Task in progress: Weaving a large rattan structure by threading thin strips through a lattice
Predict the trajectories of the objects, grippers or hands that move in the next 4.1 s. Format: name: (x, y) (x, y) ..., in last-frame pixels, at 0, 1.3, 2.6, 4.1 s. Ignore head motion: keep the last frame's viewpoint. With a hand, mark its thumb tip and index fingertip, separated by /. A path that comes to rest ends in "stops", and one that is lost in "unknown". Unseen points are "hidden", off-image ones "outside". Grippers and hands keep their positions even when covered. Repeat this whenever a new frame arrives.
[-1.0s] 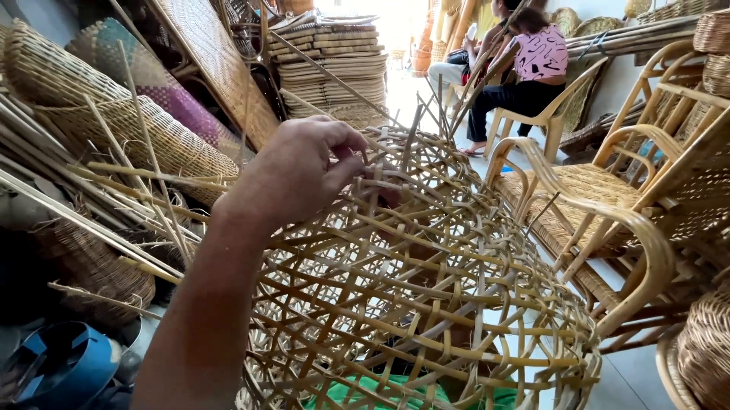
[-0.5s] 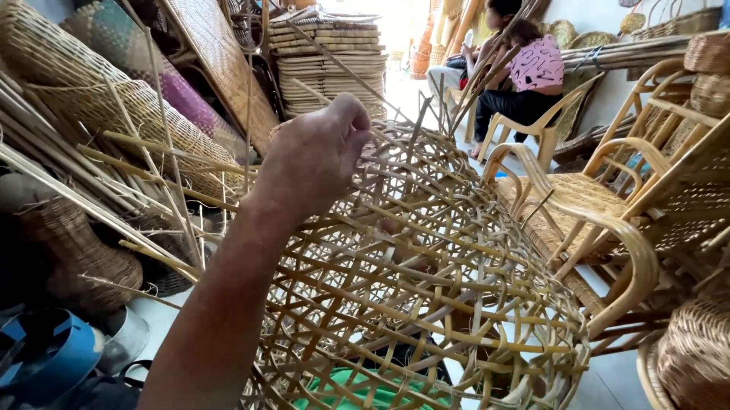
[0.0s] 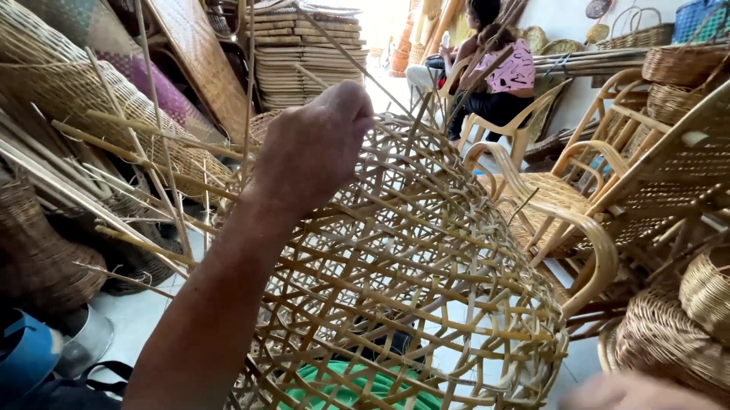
thin rattan strip: (415, 125) (387, 137) (413, 47) (350, 89)
left hand: (365, 112)/(356, 123) (396, 57)/(400, 105) (444, 48)/(408, 67) (377, 126)/(378, 131)
right hand: outside (371, 173)/(369, 113) (381, 170)/(384, 134) (443, 157)/(448, 116)

